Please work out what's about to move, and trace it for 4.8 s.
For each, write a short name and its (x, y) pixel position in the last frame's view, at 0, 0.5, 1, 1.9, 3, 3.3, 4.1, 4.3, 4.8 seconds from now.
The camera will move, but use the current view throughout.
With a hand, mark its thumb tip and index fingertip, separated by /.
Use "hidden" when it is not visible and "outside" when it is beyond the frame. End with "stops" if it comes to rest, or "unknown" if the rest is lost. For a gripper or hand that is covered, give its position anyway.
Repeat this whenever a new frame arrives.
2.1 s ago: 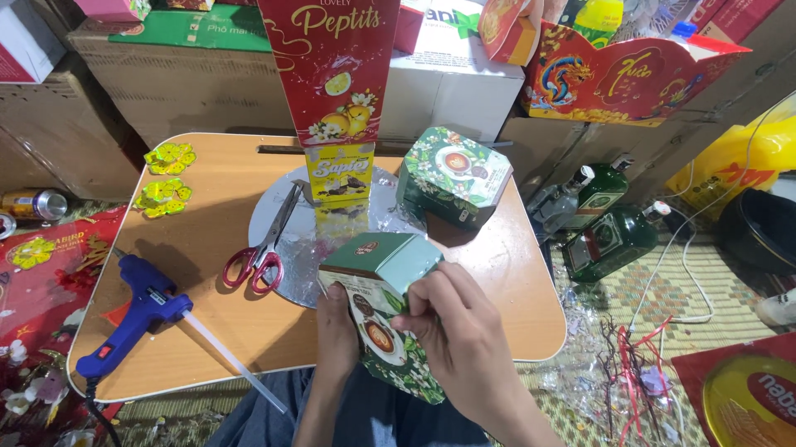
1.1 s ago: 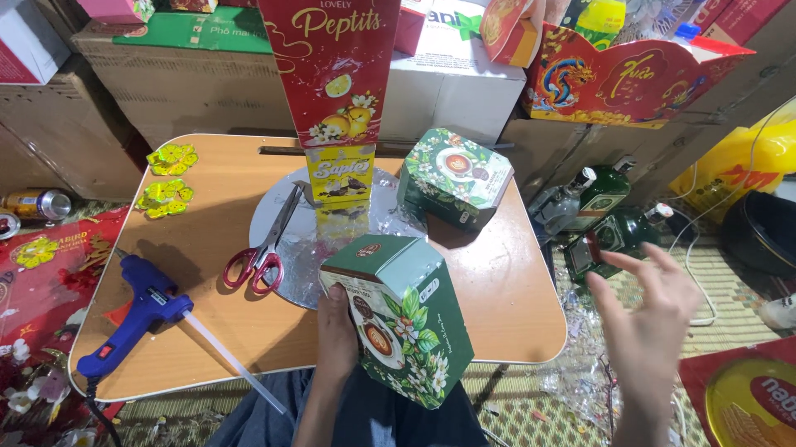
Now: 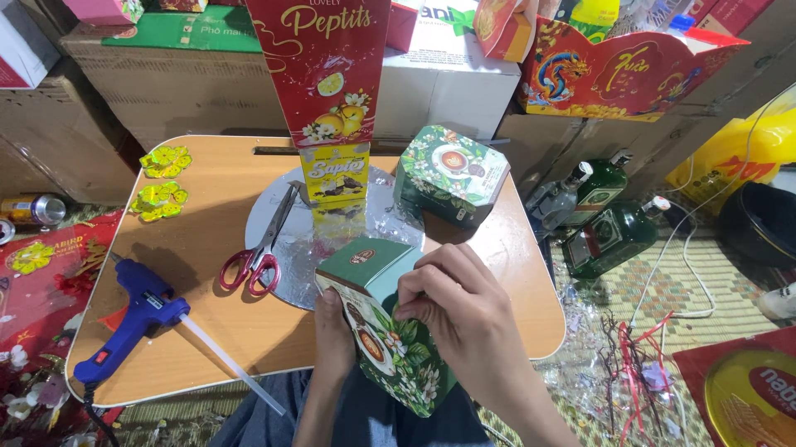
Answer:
green octagonal floral coffee box: (388, 323) (389, 321) (393, 322) (391, 325) (389, 330) (389, 331) (397, 320) (372, 302) (361, 287)
left hand: (326, 293)/(352, 292) (327, 292)/(351, 299) (328, 291)/(355, 296) (326, 294)/(349, 295) (324, 295)/(354, 283) (325, 295)/(357, 286) (328, 288)/(355, 286) (293, 293)/(325, 270) (282, 299)/(305, 268)
right hand: (401, 303)/(403, 304) (438, 300)/(446, 292) (619, 289)/(642, 271) (419, 307)/(423, 298) (427, 305)/(422, 301) (445, 331)/(428, 312) (490, 287)/(486, 276) (515, 282)/(512, 272) (449, 325)/(464, 292)

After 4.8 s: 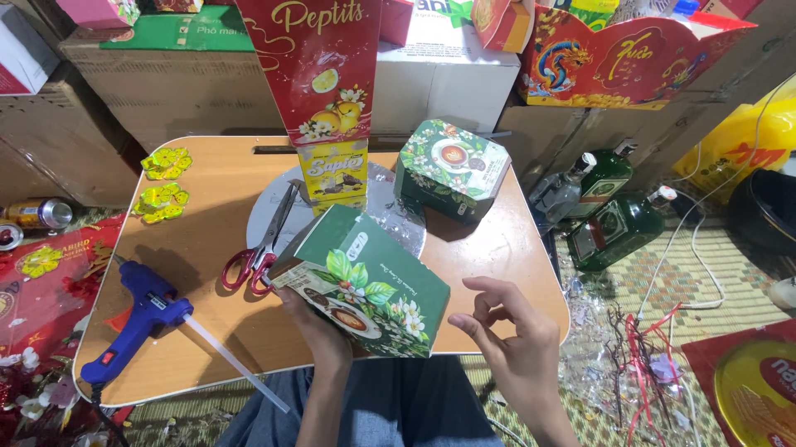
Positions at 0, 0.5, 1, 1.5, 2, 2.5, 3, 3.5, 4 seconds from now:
green octagonal floral coffee box: (362, 283) (360, 279) (354, 271) (372, 260) (439, 273) (462, 267) (461, 274) (452, 275) (459, 272)
left hand: (283, 295)/(306, 265) (285, 298)/(301, 266) (280, 296)/(297, 264) (313, 292)/(342, 283) (418, 318)/(391, 258) (428, 327)/(399, 259) (424, 331)/(396, 258) (434, 333)/(402, 272) (408, 330)/(395, 274)
right hand: (449, 319)/(463, 286) (444, 330)/(446, 306) (422, 336)/(436, 312) (449, 309)/(465, 298) (432, 301)/(451, 233) (478, 290)/(499, 238) (506, 267)/(530, 265) (530, 264)/(517, 238) (389, 336)/(379, 312)

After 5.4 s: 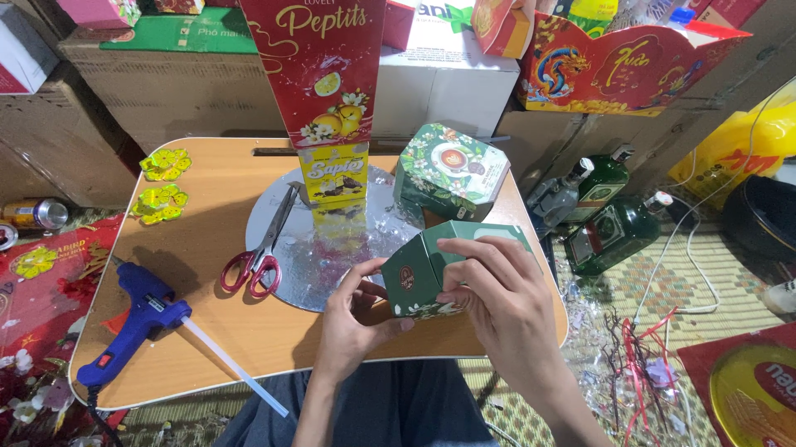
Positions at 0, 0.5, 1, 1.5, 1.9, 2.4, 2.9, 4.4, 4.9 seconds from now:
left hand: (416, 327)/(391, 262) (416, 329)/(391, 264) (417, 322)/(391, 263) (418, 325)/(393, 265) (419, 321)/(393, 267) (417, 316)/(393, 268) (417, 317)/(396, 270) (402, 302)/(393, 285) (402, 300)/(391, 287)
right hand: (448, 289)/(446, 286) (441, 292)/(452, 289) (437, 284)/(443, 279) (447, 293)/(440, 287) (432, 273)/(440, 274) (423, 280)/(428, 266) (420, 273)/(417, 261) (505, 248)/(504, 235) (590, 257)/(600, 257)

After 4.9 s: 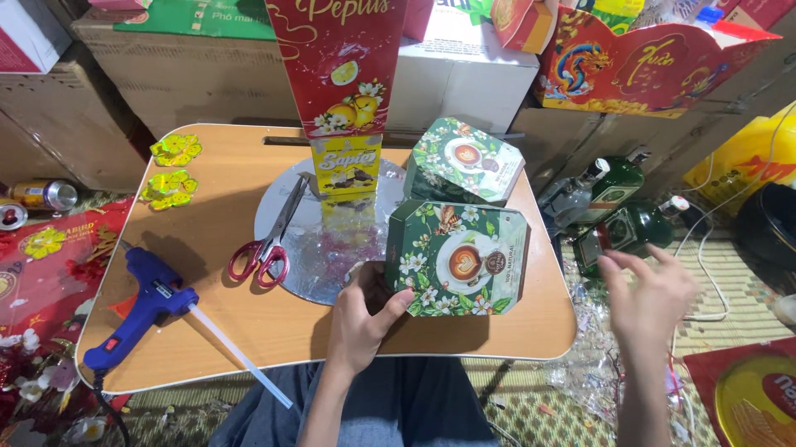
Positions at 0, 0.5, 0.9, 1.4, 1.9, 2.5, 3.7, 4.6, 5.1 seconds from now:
green octagonal floral coffee box: (456, 260) (455, 257) (455, 257) (449, 250) (449, 237) (425, 221) (427, 233) stops
left hand: (411, 296)/(399, 281) (409, 294)/(399, 282) (408, 293)/(399, 280) (410, 295)/(398, 285) (413, 308)/(399, 274) (404, 308)/(383, 265) stops
right hand: (601, 257)/(611, 258) (410, 269)/(414, 213) (412, 272)/(399, 226) (399, 265)/(397, 237) (385, 253)/(386, 252) (381, 264)/(378, 262) (396, 267)/(433, 252) (392, 265)/(422, 268) (391, 273)/(427, 255)

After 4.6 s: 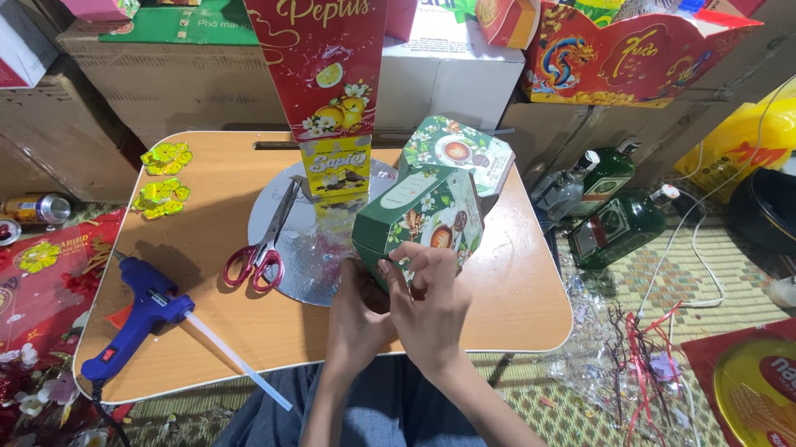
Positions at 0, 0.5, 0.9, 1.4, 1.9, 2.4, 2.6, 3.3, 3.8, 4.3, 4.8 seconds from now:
green octagonal floral coffee box: (418, 230) (418, 232) (420, 230) (422, 235) (420, 233) (428, 226) (439, 236) (439, 236) (439, 236) (438, 236) (433, 226)
left hand: (414, 297)/(380, 274) (413, 304)/(377, 271) (410, 302)/(381, 269) (416, 306)/(383, 273) (415, 307)/(383, 268) (391, 285)/(385, 277) (399, 297)/(402, 285) (393, 299)/(393, 303) (387, 295)/(366, 282) (407, 294)/(375, 241) (403, 296)/(376, 247)
right hand: (385, 264)/(414, 266) (384, 273)/(418, 253) (384, 272)/(409, 252) (415, 262)/(405, 236) (415, 275)/(425, 239) (413, 292)/(422, 264) (416, 292)/(426, 270) (417, 312)/(424, 295) (485, 285)/(488, 296) (394, 267)/(409, 230) (383, 271)/(381, 246)

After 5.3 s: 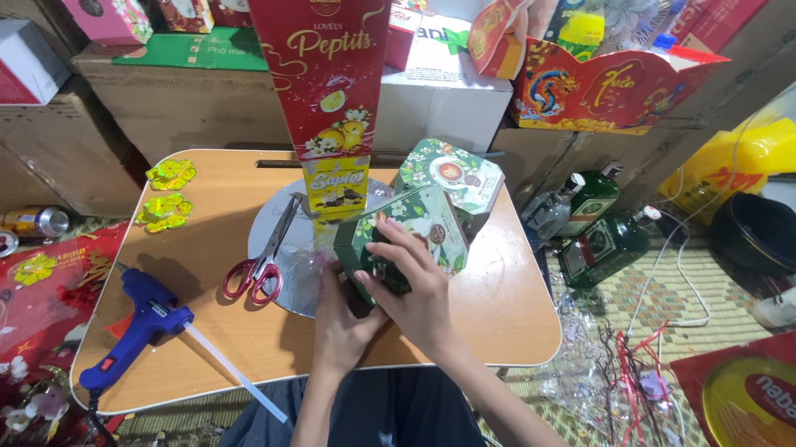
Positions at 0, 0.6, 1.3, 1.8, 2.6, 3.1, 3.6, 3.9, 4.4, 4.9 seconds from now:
green octagonal floral coffee box: (402, 245) (399, 245) (406, 254) (408, 256) (413, 265) (414, 264) (419, 270) (420, 270) (420, 269) (417, 263)
left hand: (388, 304)/(350, 261) (388, 307)/(348, 266) (384, 317)/(360, 272) (387, 311)/(362, 281) (389, 309)/(365, 283) (391, 304)/(367, 285) (395, 300)/(371, 285) (390, 298)/(371, 284) (391, 299)/(369, 284) (394, 302)/(368, 295)
right hand: (359, 277)/(367, 249) (345, 265)/(355, 249) (345, 268)/(357, 264) (351, 265)/(353, 253) (354, 258)/(363, 267) (357, 258)/(360, 251) (366, 239)/(375, 246) (359, 261)/(367, 250) (364, 251)/(364, 245) (357, 245)/(363, 254)

